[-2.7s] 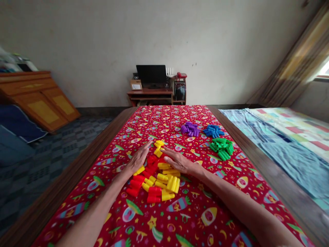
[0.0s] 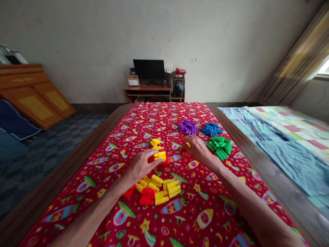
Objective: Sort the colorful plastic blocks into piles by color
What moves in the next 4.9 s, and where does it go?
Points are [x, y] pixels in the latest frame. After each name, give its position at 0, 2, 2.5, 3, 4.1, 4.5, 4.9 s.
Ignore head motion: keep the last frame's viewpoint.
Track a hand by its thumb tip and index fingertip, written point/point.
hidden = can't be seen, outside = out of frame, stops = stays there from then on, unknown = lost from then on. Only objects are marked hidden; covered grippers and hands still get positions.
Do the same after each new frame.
yellow plastic block: [169, 184] [169, 184] [169, 184] [169, 184] [169, 184] [169, 184] [171, 176]
yellow plastic block: hidden hidden hidden hidden [148, 152] [188, 137] hidden
yellow plastic block: [156, 148] [158, 149] [171, 146] [184, 137] hidden hidden hidden
left hand: [163, 159]/[160, 154] [158, 151]/[160, 147] [173, 146]/[171, 141] [166, 147]/[165, 143] [150, 156]/[150, 150] [170, 155]/[171, 157] [173, 192]/[178, 182]
right hand: [183, 146]/[180, 146] [203, 141]/[201, 144] [176, 149]/[171, 144] [186, 138]/[184, 136] [183, 141]/[182, 142] [189, 141]/[190, 140] [195, 139]/[199, 143]

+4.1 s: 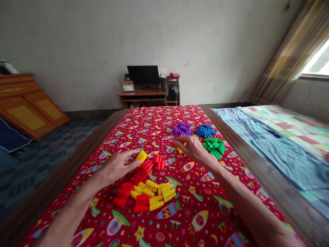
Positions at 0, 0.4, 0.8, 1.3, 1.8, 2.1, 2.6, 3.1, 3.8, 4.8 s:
yellow plastic block: [169, 193] [169, 193] [170, 192] [170, 164] hidden hidden hidden hidden hidden hidden
yellow plastic block: [163, 187] [163, 187] [166, 180] [168, 172] [169, 162] [167, 157] [187, 148] hidden hidden hidden
yellow plastic block: [141, 157] [181, 140] hidden hidden hidden hidden hidden hidden hidden hidden
yellow plastic block: [152, 185] [152, 185] [152, 185] [152, 185] [152, 185] [152, 185] [155, 183] [169, 156] hidden hidden
yellow plastic block: [139, 188] [139, 188] [139, 188] [139, 188] [139, 188] [139, 188] [139, 188] [139, 188] hidden [131, 187]
left hand: [144, 162]/[144, 155] [163, 159]/[166, 161] [168, 197]/[173, 186] [168, 169]/[167, 161] [167, 164]/[168, 160] [167, 159]/[165, 156] [154, 182]/[158, 180] [159, 170]/[161, 159] [142, 181]/[148, 181] [148, 158]/[153, 157]
right hand: [176, 145]/[175, 146] [183, 144]/[184, 142] [189, 142]/[194, 145] [171, 158]/[167, 159] [189, 140]/[188, 141] [168, 158]/[168, 159] [189, 149]/[187, 146] [172, 157]/[175, 158] [189, 140]/[189, 142] [126, 207]/[130, 195]

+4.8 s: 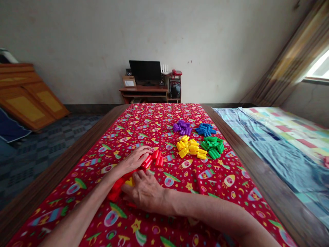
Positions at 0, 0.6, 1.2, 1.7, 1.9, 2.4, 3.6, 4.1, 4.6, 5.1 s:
yellow plastic block: [130, 182] [169, 148] hidden hidden hidden hidden hidden hidden hidden hidden
yellow plastic block: hidden [160, 200] [160, 200] [165, 197] [166, 186] [179, 139] hidden hidden hidden hidden
red plastic block: [158, 159] [158, 159] [158, 159] [158, 159] [158, 159] [158, 159] [158, 159] [158, 159] [157, 163] [176, 168]
red plastic block: hidden hidden hidden hidden hidden hidden hidden [147, 162] [143, 164] [153, 168]
left hand: [148, 154]/[153, 153] [147, 153]/[152, 154] [161, 165]/[164, 163] [164, 201]/[176, 192] [168, 192]/[178, 181] [180, 135]/[179, 136] [182, 137]/[185, 136] [150, 140]/[155, 138] [142, 165]/[145, 152] [169, 170]/[172, 158]
right hand: [124, 200]/[128, 189] [172, 148]/[167, 145] [195, 134]/[192, 135] [203, 158]/[202, 155] [208, 155]/[206, 156] [197, 136]/[194, 136] [189, 137]/[184, 140] [175, 156]/[169, 150] [162, 171]/[155, 155] [180, 174]/[176, 155]

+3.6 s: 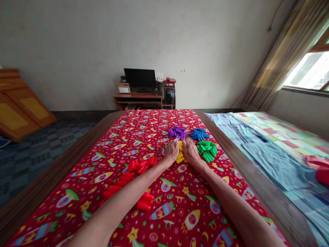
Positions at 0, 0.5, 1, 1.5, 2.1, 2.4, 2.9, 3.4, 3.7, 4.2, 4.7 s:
red plastic block: [145, 202] [145, 202] [145, 202] [145, 202] [145, 202] [145, 202] [150, 199] [174, 189] [200, 169] hidden hidden
red plastic block: [155, 166] [155, 166] [153, 169] [172, 173] [196, 177] [209, 180] hidden hidden hidden hidden hidden
red plastic block: hidden [143, 169] [139, 170] [150, 174] [163, 178] [170, 185] [204, 170] hidden hidden hidden hidden
left hand: [177, 142]/[180, 141] [146, 146]/[151, 144] [138, 171]/[140, 158] [165, 175]/[168, 163] [166, 182]/[166, 172] [174, 186]/[169, 178] [147, 201]/[153, 194] [172, 188]/[173, 184] [154, 167]/[156, 161] [166, 174]/[167, 164] [145, 173]/[148, 166]
right hand: [183, 142]/[179, 145] [171, 161]/[165, 156] [158, 177]/[151, 161] [176, 179]/[171, 160] [198, 175]/[191, 171] [177, 193]/[170, 179] [206, 169]/[204, 173] [176, 192]/[170, 182] [197, 169]/[193, 165] [178, 192]/[171, 178] [202, 176]/[200, 178]

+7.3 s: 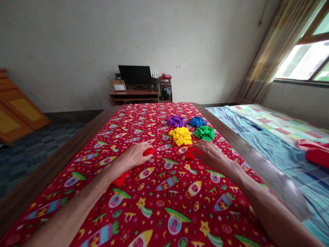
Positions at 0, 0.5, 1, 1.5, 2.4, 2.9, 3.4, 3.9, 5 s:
red plastic block: [149, 152] [184, 155] hidden hidden hidden hidden hidden hidden hidden
red plastic block: [119, 181] [119, 181] [119, 181] [119, 181] [117, 179] [149, 165] [204, 148] hidden hidden
left hand: [151, 154]/[152, 150] [171, 166]/[170, 156] [149, 162]/[151, 161] [141, 172]/[149, 164] [131, 167]/[135, 156] [153, 169]/[153, 156] [183, 152]/[188, 152] [192, 163]/[201, 156] [210, 164]/[204, 144]
right hand: [194, 152]/[195, 156] [186, 160]/[183, 160] [206, 151]/[205, 153] [181, 166]/[182, 170] [201, 148]/[199, 146] [187, 155]/[180, 148] [201, 151]/[201, 152] [207, 143]/[208, 144] [208, 150]/[208, 151]

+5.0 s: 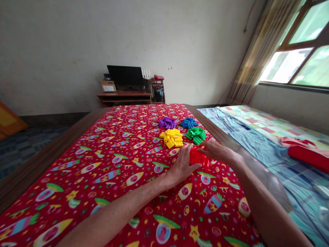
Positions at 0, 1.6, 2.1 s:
right hand: [199, 151]/[199, 152] [211, 153]/[208, 149] [212, 170]/[206, 158]

